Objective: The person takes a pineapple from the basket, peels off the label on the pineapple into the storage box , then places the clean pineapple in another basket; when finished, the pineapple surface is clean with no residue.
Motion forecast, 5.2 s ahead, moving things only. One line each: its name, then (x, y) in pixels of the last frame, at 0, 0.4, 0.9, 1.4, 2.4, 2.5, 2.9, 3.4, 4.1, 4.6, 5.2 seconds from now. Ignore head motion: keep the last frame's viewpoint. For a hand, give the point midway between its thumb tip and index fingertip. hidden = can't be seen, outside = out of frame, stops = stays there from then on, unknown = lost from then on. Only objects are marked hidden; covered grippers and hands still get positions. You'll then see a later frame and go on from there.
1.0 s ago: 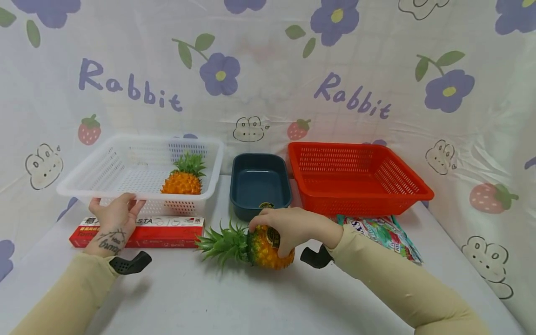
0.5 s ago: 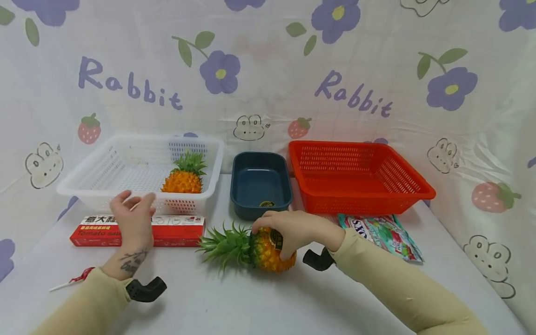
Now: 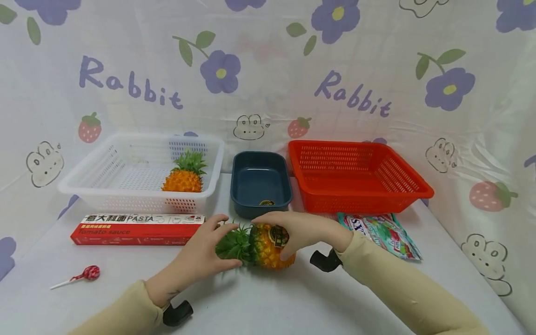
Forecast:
artificial pineapple: (264, 247) (265, 245) (266, 239) (267, 232) stops
round black and gold label: (279, 236) (280, 232) (282, 226) (282, 220) (282, 219) (282, 219) (283, 221) (273, 183) (269, 173) (266, 168) (268, 182)
left hand: (248, 238) (246, 237) (247, 230) (249, 225) stops
right hand: (272, 233) (287, 232) (288, 230) (291, 217) (283, 207) (283, 207) (290, 208) (286, 180) (280, 169) (278, 172) (272, 175)

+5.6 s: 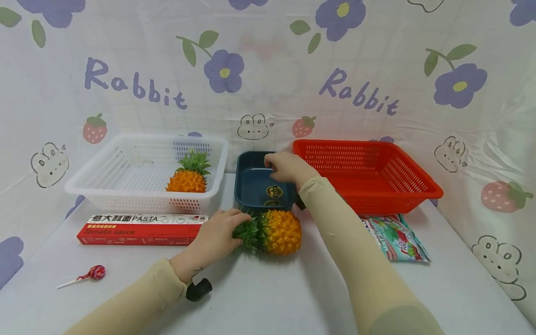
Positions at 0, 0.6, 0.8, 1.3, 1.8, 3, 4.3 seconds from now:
artificial pineapple: (271, 234) (272, 233) (271, 232) (272, 233) (271, 233) (271, 233) (265, 252)
left hand: (254, 225) (254, 225) (255, 224) (255, 225) (256, 226) (295, 227) (294, 237)
right hand: (273, 172) (310, 150) (335, 151) (384, 187) (379, 192) stops

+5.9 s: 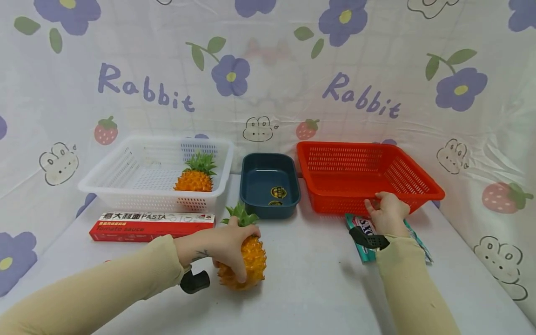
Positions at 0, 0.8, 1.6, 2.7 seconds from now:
artificial pineapple: (241, 256) (226, 197) (155, 151) (159, 179)
left hand: (260, 250) (237, 198) (177, 153) (190, 169)

